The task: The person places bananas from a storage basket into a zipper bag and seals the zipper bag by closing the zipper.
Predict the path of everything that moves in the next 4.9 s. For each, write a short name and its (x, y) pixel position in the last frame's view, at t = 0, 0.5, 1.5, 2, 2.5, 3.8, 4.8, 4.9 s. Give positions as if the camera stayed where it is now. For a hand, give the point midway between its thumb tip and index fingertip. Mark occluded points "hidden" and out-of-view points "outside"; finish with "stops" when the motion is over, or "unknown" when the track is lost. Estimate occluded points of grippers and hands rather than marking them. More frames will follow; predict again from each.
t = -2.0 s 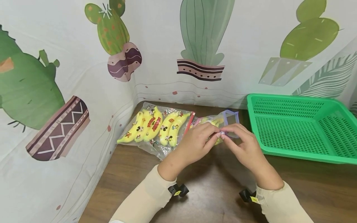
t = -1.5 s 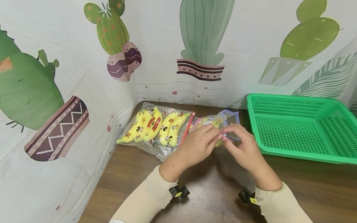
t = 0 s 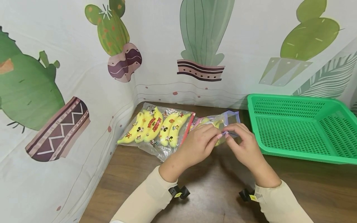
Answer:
right hand: (226, 134) (227, 133) (228, 130) stops

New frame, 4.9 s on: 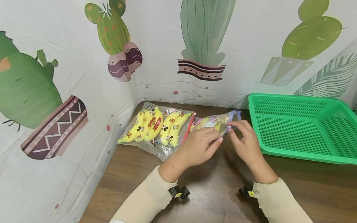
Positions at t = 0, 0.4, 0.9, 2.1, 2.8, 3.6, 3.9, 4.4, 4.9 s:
right hand: (230, 127) (231, 127) (231, 127) (232, 125) (232, 122) (233, 118) (233, 117) (234, 118) (236, 119)

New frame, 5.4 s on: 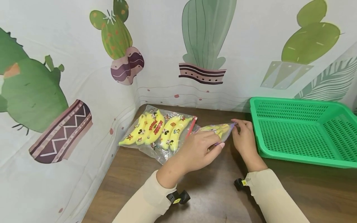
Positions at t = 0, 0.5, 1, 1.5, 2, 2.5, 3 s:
purple-zip bag of bananas: (216, 131) (215, 132) (214, 135) (214, 143) (214, 142) (216, 138) hidden
left hand: (222, 147) (225, 150) (230, 157) (205, 139) (206, 143) (207, 140) unknown
right hand: (235, 123) (234, 124) (233, 126) (239, 128) (234, 129) (232, 131) unknown

